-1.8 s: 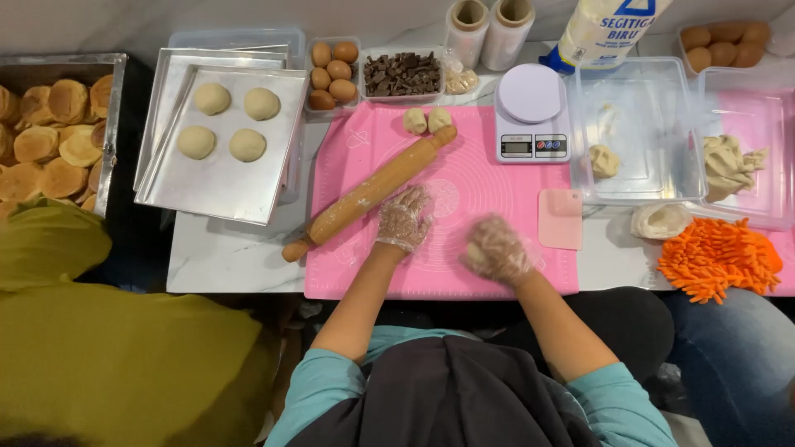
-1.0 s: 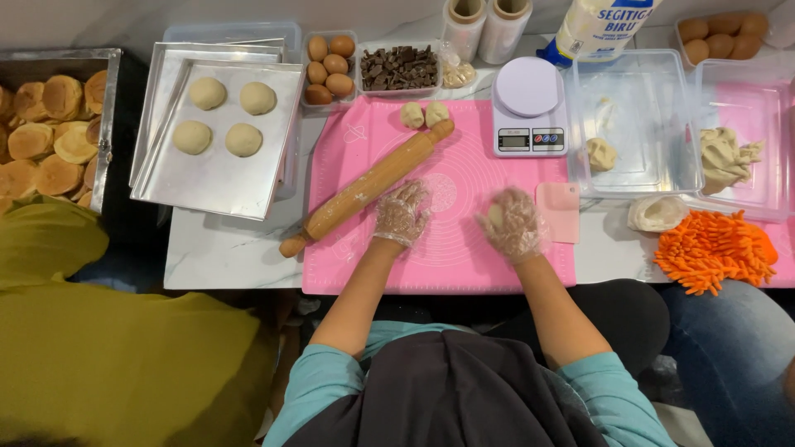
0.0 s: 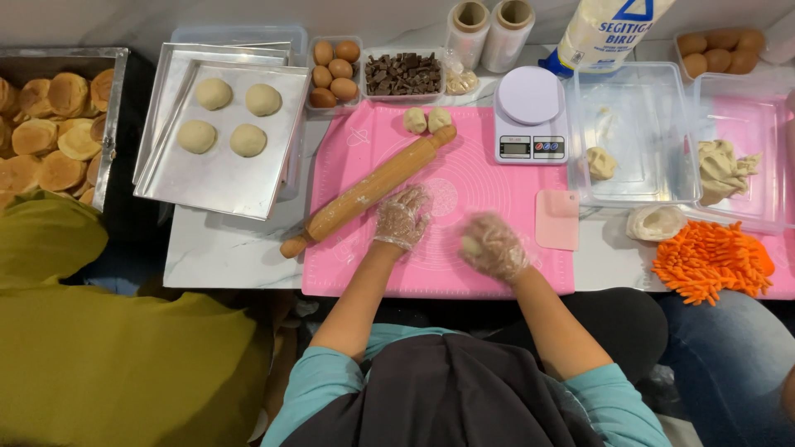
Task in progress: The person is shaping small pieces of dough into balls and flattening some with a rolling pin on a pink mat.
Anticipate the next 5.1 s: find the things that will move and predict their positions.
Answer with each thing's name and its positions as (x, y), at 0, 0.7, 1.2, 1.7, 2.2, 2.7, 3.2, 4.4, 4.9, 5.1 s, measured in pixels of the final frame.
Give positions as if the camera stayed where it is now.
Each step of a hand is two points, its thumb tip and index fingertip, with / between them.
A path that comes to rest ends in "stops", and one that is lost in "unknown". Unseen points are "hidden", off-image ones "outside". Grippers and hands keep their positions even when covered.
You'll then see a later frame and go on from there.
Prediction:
small pale dough ball: (473, 247) (485, 237) (491, 232) (469, 249) (501, 219) (495, 225) (490, 231) hidden hidden (489, 224)
right hand: (454, 248)/(457, 227) (471, 227)/(472, 215) (477, 218)/(474, 206) (465, 251)/(457, 225) (477, 214)/(495, 195) (449, 244)/(444, 229) (480, 228)/(485, 226) (455, 249)/(449, 237) (474, 221)/(471, 215) (476, 223)/(484, 213)

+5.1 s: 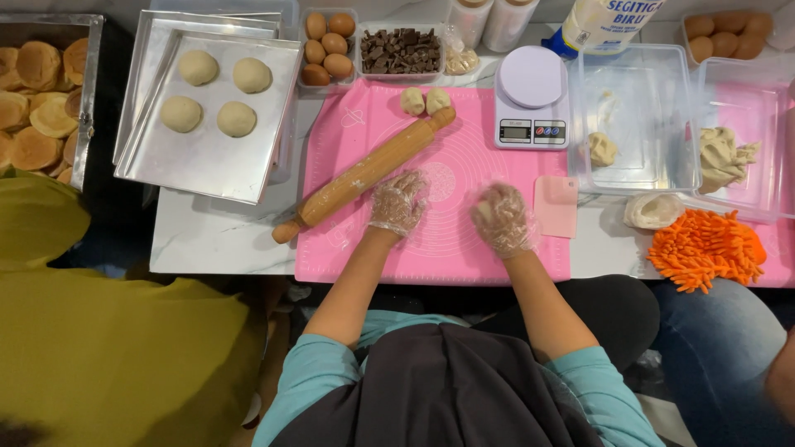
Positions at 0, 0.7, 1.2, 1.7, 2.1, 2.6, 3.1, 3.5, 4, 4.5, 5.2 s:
right hand: (473, 211)/(481, 201) (474, 204)/(480, 193) (471, 215)/(477, 208) (469, 211)/(481, 183) (462, 216)/(455, 204) (479, 214)/(480, 209) (469, 208)/(466, 196) (452, 229)/(450, 216) (472, 204)/(487, 199) (454, 223)/(448, 214) (450, 217)/(477, 173)

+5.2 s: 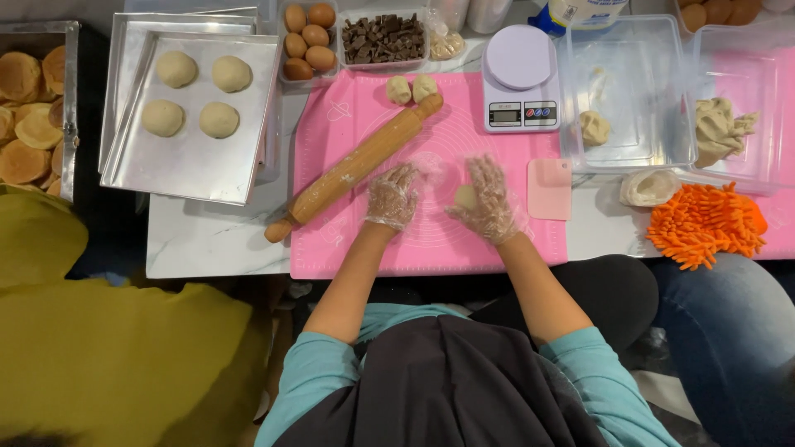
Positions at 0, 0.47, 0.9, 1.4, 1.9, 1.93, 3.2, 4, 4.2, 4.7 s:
small pale dough ball: (467, 197) (463, 196) (457, 201) (456, 205) (454, 205) (454, 206) (455, 196) (453, 194) stops
left hand: (414, 193)/(417, 172) (444, 228)/(450, 174) (446, 224)/(450, 178) (446, 228)/(441, 171) (438, 231)/(447, 173) (438, 231)/(447, 174) (451, 214)/(441, 164) (449, 218)/(438, 163) (450, 211)/(442, 161) (449, 213)/(433, 156)
right hand: (440, 207)/(465, 161) (450, 223)/(472, 172) (444, 222)/(457, 183) (443, 224)/(468, 183) (437, 225)/(464, 177) (437, 224)/(463, 175) (455, 216)/(466, 169) (455, 212)/(463, 174) (451, 212)/(460, 175) (437, 236)/(441, 181)

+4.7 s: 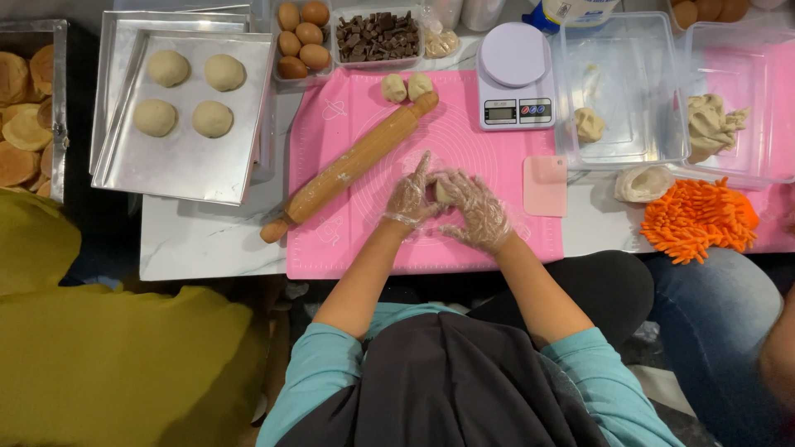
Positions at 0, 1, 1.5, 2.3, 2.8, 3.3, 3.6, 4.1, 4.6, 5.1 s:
left hand: (446, 211)/(429, 154) (450, 212)/(439, 156) (443, 220)/(448, 185) (422, 213)/(415, 169) (423, 217)/(419, 163) (427, 213)/(433, 167) (444, 209)/(436, 159) (444, 210)/(436, 158) (443, 210)/(439, 168) (441, 209)/(434, 163)
right hand: (435, 234)/(438, 179) (439, 218)/(453, 170) (435, 221)/(463, 173) (444, 207)/(455, 166) (443, 210)/(465, 161) (440, 208)/(467, 163) (448, 208)/(470, 161) (458, 195)/(470, 175) (464, 187)/(468, 169) (477, 199)/(477, 174)

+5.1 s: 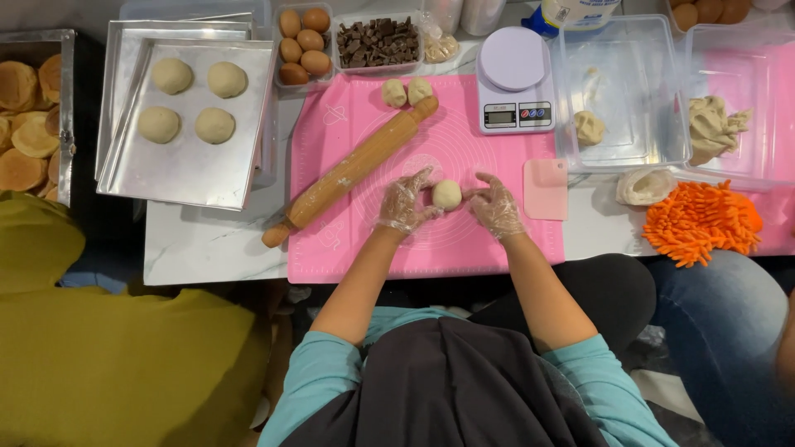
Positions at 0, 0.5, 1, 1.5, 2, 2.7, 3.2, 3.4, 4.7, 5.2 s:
left hand: (440, 213)/(432, 168) (441, 212)/(435, 169) (448, 220)/(444, 186) (445, 233)/(441, 168) (435, 223)/(433, 170) (427, 223)/(424, 169) (437, 229)/(440, 162) (436, 228)/(442, 172) (434, 224)/(441, 177) (448, 228)/(442, 179)
right hand: (474, 203)/(475, 178) (474, 204)/(478, 172) (438, 218)/(454, 176) (436, 224)/(460, 181) (433, 219)/(457, 173) (439, 208)/(463, 169) (438, 206)/(460, 164) (438, 211)/(465, 164) (443, 212)/(465, 173) (439, 211)/(464, 175)

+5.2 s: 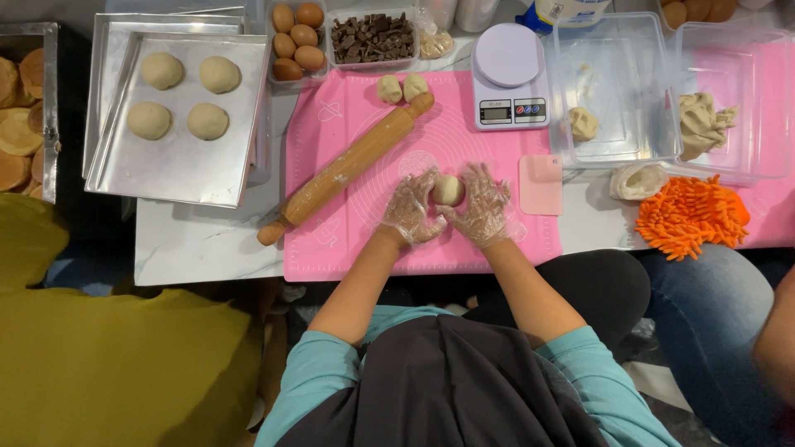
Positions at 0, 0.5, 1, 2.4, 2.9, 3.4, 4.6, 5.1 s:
left hand: (444, 225)/(438, 176) (436, 214)/(434, 170) (431, 211)/(429, 171) (427, 210)/(429, 167) (436, 209)/(439, 168) (443, 214)/(433, 168) (424, 209)/(425, 168) (425, 215)/(435, 171)

